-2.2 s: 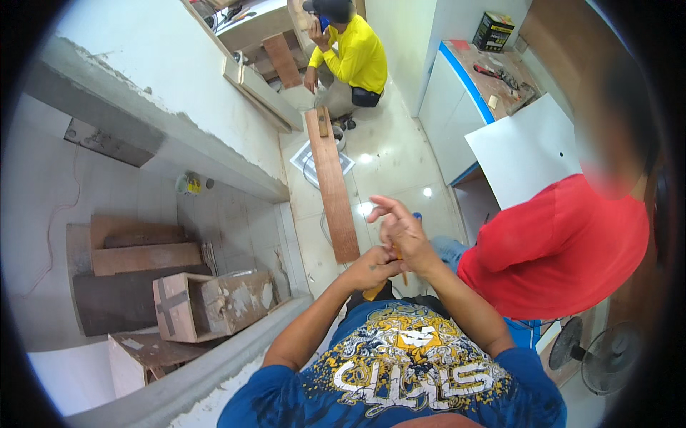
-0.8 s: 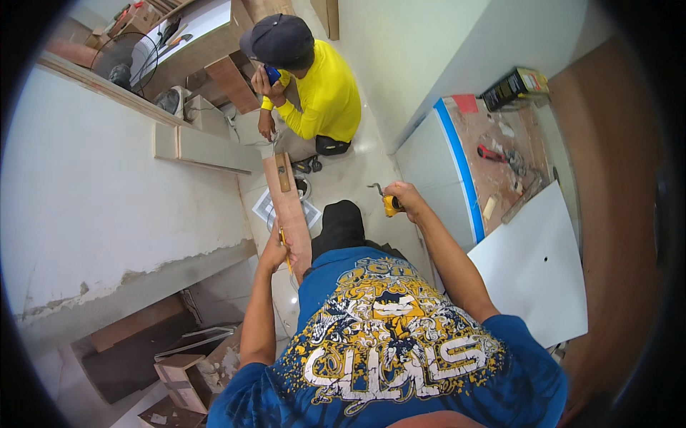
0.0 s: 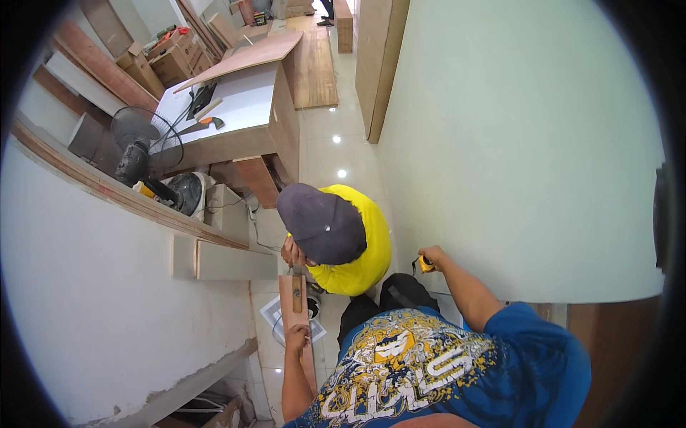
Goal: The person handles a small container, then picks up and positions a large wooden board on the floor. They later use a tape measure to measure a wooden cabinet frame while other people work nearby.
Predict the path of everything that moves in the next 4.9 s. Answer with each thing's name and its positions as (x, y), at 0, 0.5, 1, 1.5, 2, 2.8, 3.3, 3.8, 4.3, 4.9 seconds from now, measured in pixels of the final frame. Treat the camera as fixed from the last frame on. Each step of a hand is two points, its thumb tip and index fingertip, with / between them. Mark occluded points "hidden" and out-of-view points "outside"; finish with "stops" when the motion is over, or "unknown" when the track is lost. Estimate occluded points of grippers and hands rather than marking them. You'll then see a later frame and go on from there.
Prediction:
yellow tape measure: (426, 263) (406, 201) (404, 177) (361, 142) (336, 95) (297, 19) (297, 23) (301, 26) (290, 16) (305, 2)
yellow pencil: hidden hidden hidden (295, 310) (288, 78) (292, 27) (290, 24) (291, 28) (293, 31) (304, 15)
left hand: (307, 330)/(309, 329) (347, 364)/(349, 363) (342, 368)/(339, 371) (240, 320)/(224, 336) (297, 73)/(293, 75) (297, 17)/(299, 24) (299, 20)/(297, 25) (306, 20)/(304, 24) (296, 28)/(299, 32) (308, 14)/(310, 16)
right hand: (419, 252)/(422, 255) (392, 199)/(399, 200) (393, 179)/(399, 178) (348, 143)/(352, 146) (325, 92)/(328, 96) (299, 12)/(296, 16) (303, 11)/(303, 15) (300, 26)/(302, 27) outside outside

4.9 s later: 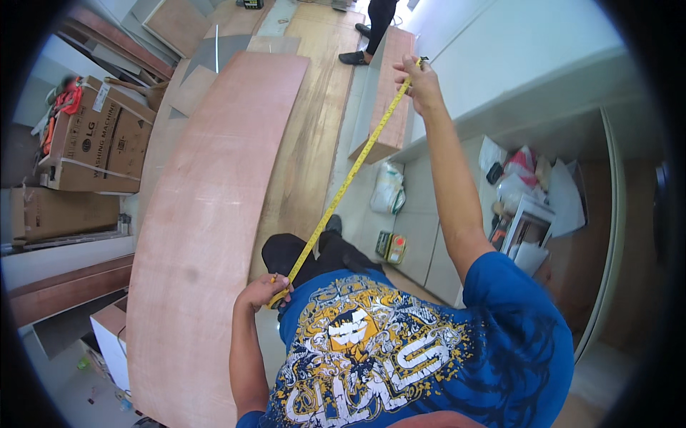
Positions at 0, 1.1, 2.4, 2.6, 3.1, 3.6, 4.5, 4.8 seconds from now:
yellow tape measure: (278, 299) (359, 120) (370, 119) (369, 119) (368, 135) (357, 157) stops
left hand: (287, 281)/(289, 292) (363, 109)/(365, 116) (373, 108)/(373, 113) (372, 111)/(371, 117) (372, 125)/(372, 128) (363, 148)/(365, 151) stops
right hand: (405, 58)/(408, 59) (388, 126)/(390, 127) (404, 143)/(405, 145) (403, 145)/(403, 146) (405, 135)/(406, 136) (412, 147)/(413, 149) (404, 155)/(404, 159) (414, 160)/(414, 163)

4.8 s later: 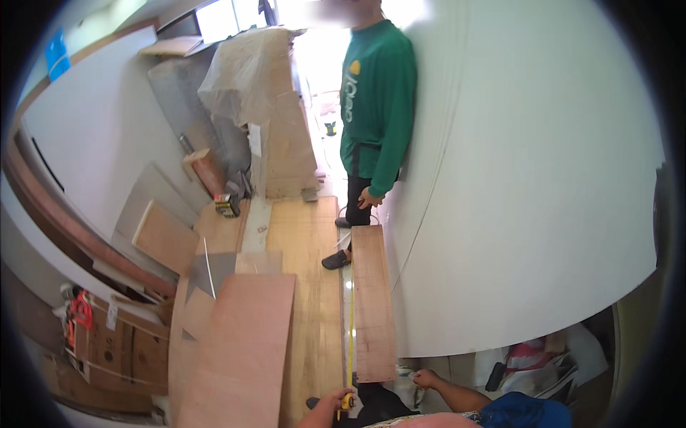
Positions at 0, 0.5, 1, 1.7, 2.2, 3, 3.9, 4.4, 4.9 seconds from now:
yellow tape measure: (347, 402) (360, 400) (359, 400) (347, 402) (353, 403) (371, 380) (367, 394) stops
left hand: (351, 389)/(354, 393) (364, 390)/(365, 392) (362, 390)/(363, 391) (352, 392)/(353, 392) (354, 391)/(357, 392) (372, 379)/(374, 382) stops
right hand: (409, 382)/(411, 382) (425, 378)/(429, 376) (383, 378)/(386, 374) (405, 381)/(408, 378) (409, 383)/(411, 381) (371, 360)/(375, 358) (367, 367)/(365, 362) stops

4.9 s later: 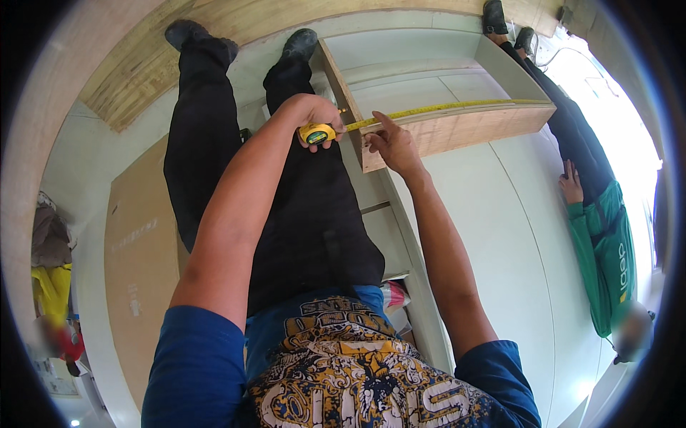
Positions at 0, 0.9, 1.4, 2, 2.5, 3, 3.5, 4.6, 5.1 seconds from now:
yellow tape measure: (317, 135) (318, 137) (318, 138) (317, 138) (315, 141) (312, 141) (298, 139) (300, 130) (315, 123)
yellow pencil: (342, 111) (342, 115) (342, 116) (342, 117) (315, 124) (285, 132) (252, 144) (264, 141) (304, 117)
left hand: (344, 133)/(336, 140) (345, 135)/(336, 144) (345, 136)/(336, 145) (344, 137)/(336, 146) (338, 139)/(329, 149) (338, 140)/(328, 148) (301, 139)/(289, 139) (307, 129)/(291, 130) (320, 122)/(304, 124)
right hand: (372, 137)/(376, 116) (373, 139)/(375, 122) (373, 138)/(374, 123) (373, 139)/(373, 124) (373, 136)/(372, 123) (367, 136)/(371, 130) (388, 112)/(396, 121) (490, 87)/(490, 84) (496, 84)/(496, 81)

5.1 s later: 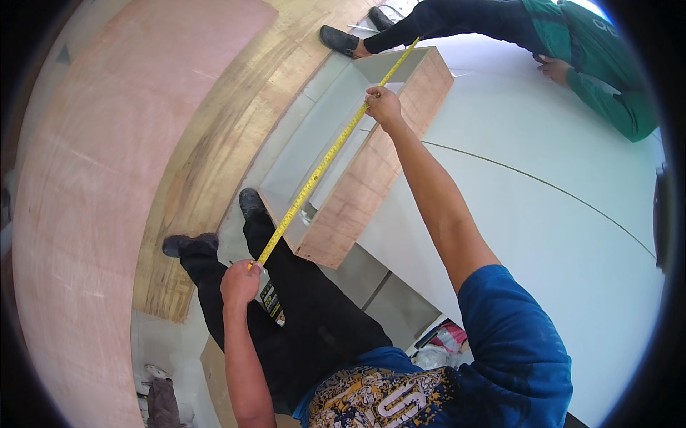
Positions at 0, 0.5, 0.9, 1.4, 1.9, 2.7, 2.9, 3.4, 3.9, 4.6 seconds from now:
yellow tape measure: (255, 269) (260, 261) (264, 261) (286, 257) (289, 257) (283, 274) stops
yellow pencil: (249, 269) (254, 260) (259, 258) (278, 254) (271, 272) (277, 252) (275, 249) stops
left hand: (259, 265)/(255, 271) (263, 258)/(259, 264) (268, 257)/(264, 266) (283, 256)/(281, 264) (284, 256)/(282, 261) (290, 257)/(289, 267) stops
right hand: (368, 98)/(368, 94) (380, 102)/(380, 98) (383, 104)/(384, 100) (384, 102)/(391, 94) stops

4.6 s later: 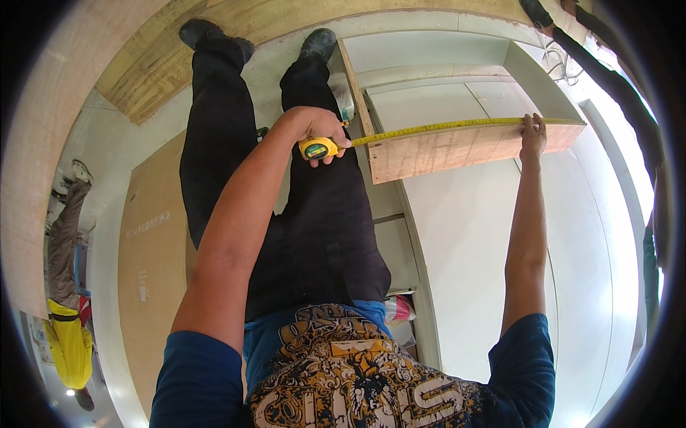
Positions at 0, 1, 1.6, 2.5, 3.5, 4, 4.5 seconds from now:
yellow tape measure: (318, 149) (318, 148) (317, 148) (335, 141) stops
yellow pencil: (344, 124) (343, 124) (344, 123) (360, 118) stops
left hand: (349, 146)/(338, 155) (349, 147)/(337, 155) (349, 147)/(337, 155) (362, 142)/(354, 147) stops

